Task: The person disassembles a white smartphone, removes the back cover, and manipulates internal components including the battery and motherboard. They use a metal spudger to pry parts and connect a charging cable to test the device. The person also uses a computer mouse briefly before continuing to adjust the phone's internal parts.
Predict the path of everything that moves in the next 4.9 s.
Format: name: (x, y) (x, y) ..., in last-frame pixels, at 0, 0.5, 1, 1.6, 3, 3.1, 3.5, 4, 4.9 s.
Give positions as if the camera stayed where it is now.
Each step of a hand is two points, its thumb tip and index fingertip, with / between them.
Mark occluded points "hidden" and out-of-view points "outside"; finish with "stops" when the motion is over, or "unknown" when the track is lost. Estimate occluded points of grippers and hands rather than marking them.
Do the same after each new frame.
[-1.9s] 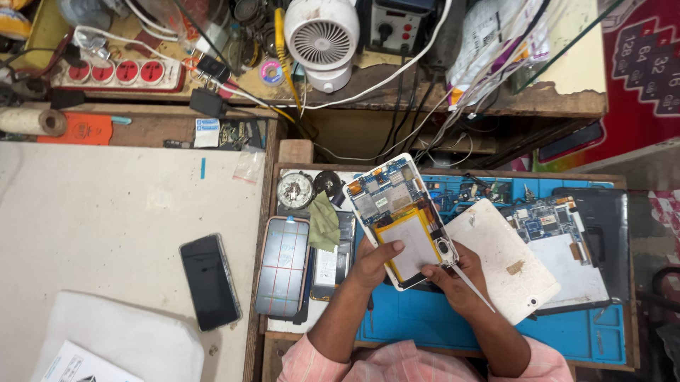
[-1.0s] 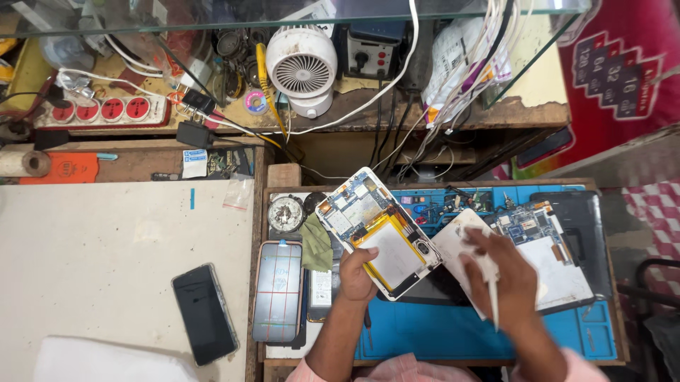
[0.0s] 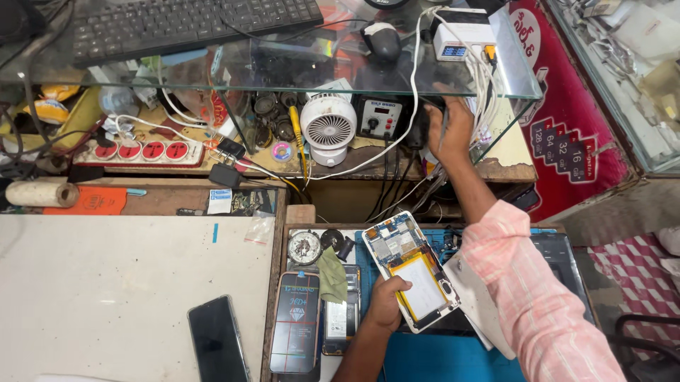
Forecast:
opened white tablet with exposed board and battery: (410, 272) (415, 276) (412, 277) (400, 289) (369, 273) (368, 271) (365, 271) (366, 272) (354, 269)
white tablet back cover: (480, 306) (480, 306) (480, 306) (479, 302) (592, 306) (618, 315) (624, 315) (599, 301) (387, 278)
thin metal tweezers / pry tool: hidden hidden hidden (512, 317) hidden hidden hidden hidden (496, 381)
left hand: (405, 283)/(418, 261) (409, 285)/(423, 262) (405, 284)/(417, 261) (387, 295)/(398, 278) (351, 283)/(361, 257) (350, 284)/(360, 257) (348, 282)/(357, 255) (352, 287)/(362, 262) (362, 282)/(354, 259)
right hand: (437, 108)/(437, 88) (404, 105)/(405, 75) (412, 126)/(410, 106) (475, 294)/(484, 267) (621, 360)/(582, 293) (660, 376)/(602, 291) outside/(607, 292) (664, 363)/(584, 278) (463, 361)/(479, 329)

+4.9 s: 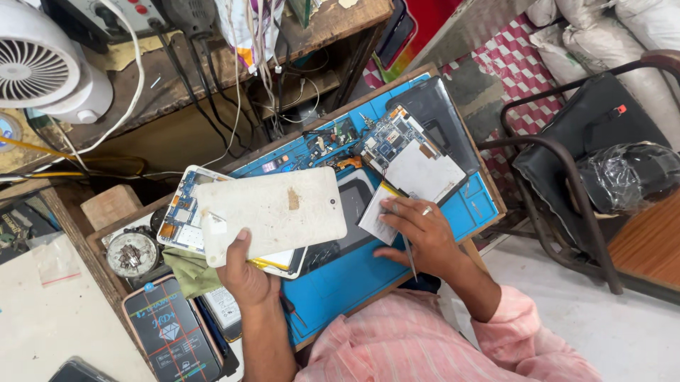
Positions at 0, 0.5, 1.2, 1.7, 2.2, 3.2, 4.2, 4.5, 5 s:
opened white tablet with exposed board and battery: (232, 223) (235, 220) (232, 221) (234, 220) (236, 218) (243, 218) stops
white tablet back cover: (272, 215) (276, 214) (271, 217) (271, 217) (277, 217) (284, 218) (289, 219) stops
thin metal tweezers / pry tool: (409, 255) (460, 236) (451, 238) (448, 252) (454, 213) (460, 193) (448, 201) (443, 206) (426, 216)
flat silver battery with yellow tape: (382, 213) (422, 183) (420, 176) (421, 177) (419, 175) (420, 185) (418, 176) (419, 175) (414, 171)
left hand: (245, 235)/(229, 207) (249, 234)/(232, 205) (243, 238)/(228, 208) (244, 237)/(228, 208) (251, 235)/(235, 206) (261, 234)/(246, 208) (269, 238)/(253, 211) (268, 238)/(252, 213) (270, 232)/(247, 208)
right hand: (378, 249)/(383, 216) (444, 202)/(439, 197) (433, 212)/(430, 206) (423, 232)/(425, 225) (425, 204)/(438, 180) (429, 179)/(443, 175) (434, 179)/(438, 170) (414, 195)/(438, 171) (398, 202)/(412, 191)

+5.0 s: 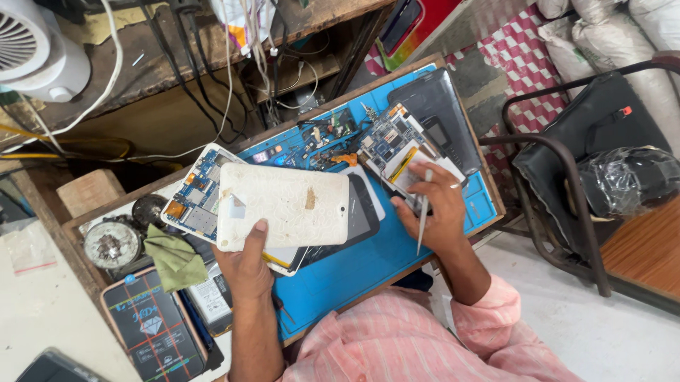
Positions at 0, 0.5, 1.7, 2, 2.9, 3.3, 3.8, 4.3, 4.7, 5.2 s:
opened white tablet with exposed board and battery: (235, 210) (212, 218) (188, 229) (162, 243) (267, 195) (280, 200) (278, 198) (279, 186) (281, 190) (286, 184)
white tablet back cover: (283, 207) (250, 202) (214, 203) (184, 213) (310, 197) (376, 161) (353, 163) (353, 167) (346, 168) (346, 168)
thin metal tweezers / pry tool: (423, 214) (373, 238) (413, 204) (422, 195) (424, 170) (479, 162) (416, 224) (412, 222) (393, 229) (391, 212)
flat silver battery with yellow tape: (414, 172) (416, 189) stops
black tablet with cracked screen: (355, 214) (323, 238) (439, 153) (358, 178) (341, 219) stops
left hand: (260, 224)/(237, 197) (217, 236)/(209, 198) (188, 248)/(175, 205) (162, 262)/(146, 212) (288, 214)/(271, 183) (285, 214)/(283, 186) (281, 218)/(267, 190) (287, 214)/(277, 184) (293, 216)/(288, 189) (300, 216)/(283, 186)
right hand: (395, 198)/(410, 188) (345, 252)/(343, 204) (466, 207)/(417, 139) (381, 226)/(383, 154) (383, 162)/(372, 152) (437, 159)/(426, 153) (384, 189)/(387, 189) (373, 212)/(380, 197) (352, 214)/(362, 201) (349, 206)/(359, 167)

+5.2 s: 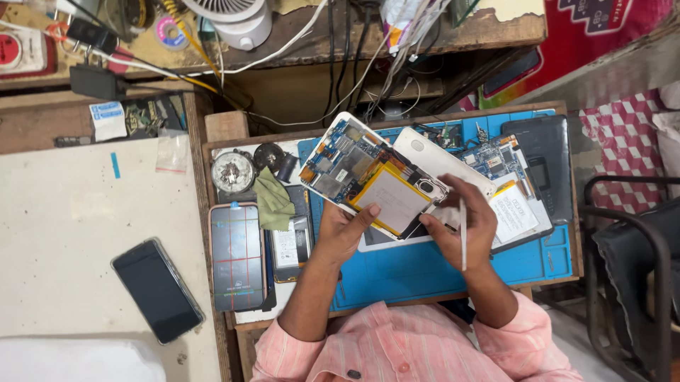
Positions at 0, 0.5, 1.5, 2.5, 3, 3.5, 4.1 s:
opened white tablet with exposed board and battery: (373, 176) (371, 182) (373, 185) (366, 191) (371, 197) (365, 197) (382, 181)
thin metal tweezers / pry tool: (463, 233) (459, 231) (458, 228) (422, 240) (426, 241) (418, 256) (450, 233)
left hand: (377, 208)/(368, 178) (378, 212)/(367, 183) (382, 211)/(375, 187) (388, 220)/(373, 168) (395, 232)/(336, 156) (396, 214)/(331, 150) (335, 188)/(338, 145)
right hand: (424, 215)/(446, 182) (416, 205)/(420, 197) (418, 203)/(423, 196) (397, 229)/(398, 195) (395, 235)/(393, 200) (386, 244)/(384, 212) (408, 228)/(393, 211)

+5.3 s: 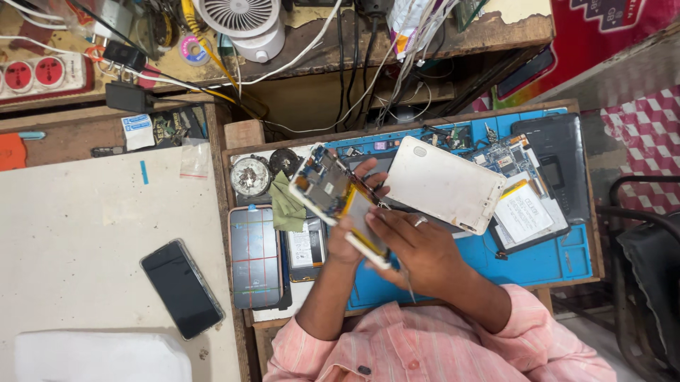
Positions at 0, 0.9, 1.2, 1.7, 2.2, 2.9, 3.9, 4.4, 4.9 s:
opened white tablet with exposed board and battery: (342, 206) (349, 204) (347, 204) (344, 200) (341, 202) (335, 204) (344, 193) (362, 182) (359, 183)
thin metal tweezers / pry tool: (408, 284) (438, 260) (439, 254) (442, 253) (438, 256) (432, 262) (459, 225) (469, 206) (447, 203)
left hand: (349, 216)/(358, 157) (293, 196)/(353, 153) (294, 197)/(352, 151) (311, 211)/(353, 153) (310, 219)/(357, 161) (306, 229)/(357, 171) (348, 201)/(356, 150) (381, 202)/(374, 185) (377, 202)/(370, 185)
right hand: (377, 262)/(373, 215) (392, 246)/(400, 217) (391, 245)/(403, 209) (398, 248)/(408, 211) (394, 253)/(402, 214) (390, 258)/(396, 221) (461, 221)/(484, 162) (452, 201)/(452, 195) (436, 202)/(440, 195)

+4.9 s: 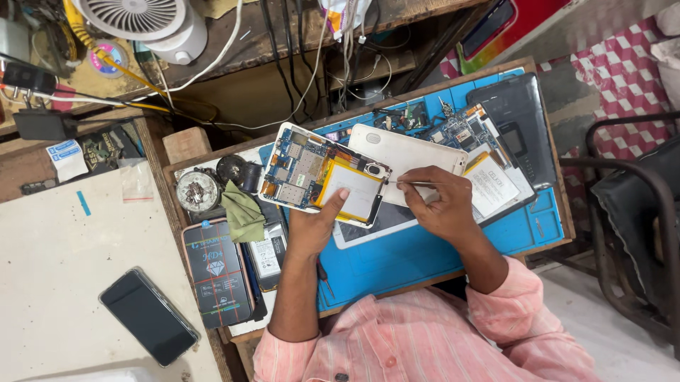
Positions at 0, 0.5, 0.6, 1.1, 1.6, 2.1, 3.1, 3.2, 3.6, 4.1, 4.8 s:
thin metal tweezers / pry tool: (414, 184) (419, 187) (419, 189) (420, 185) (423, 184) (429, 180) (427, 179) stops

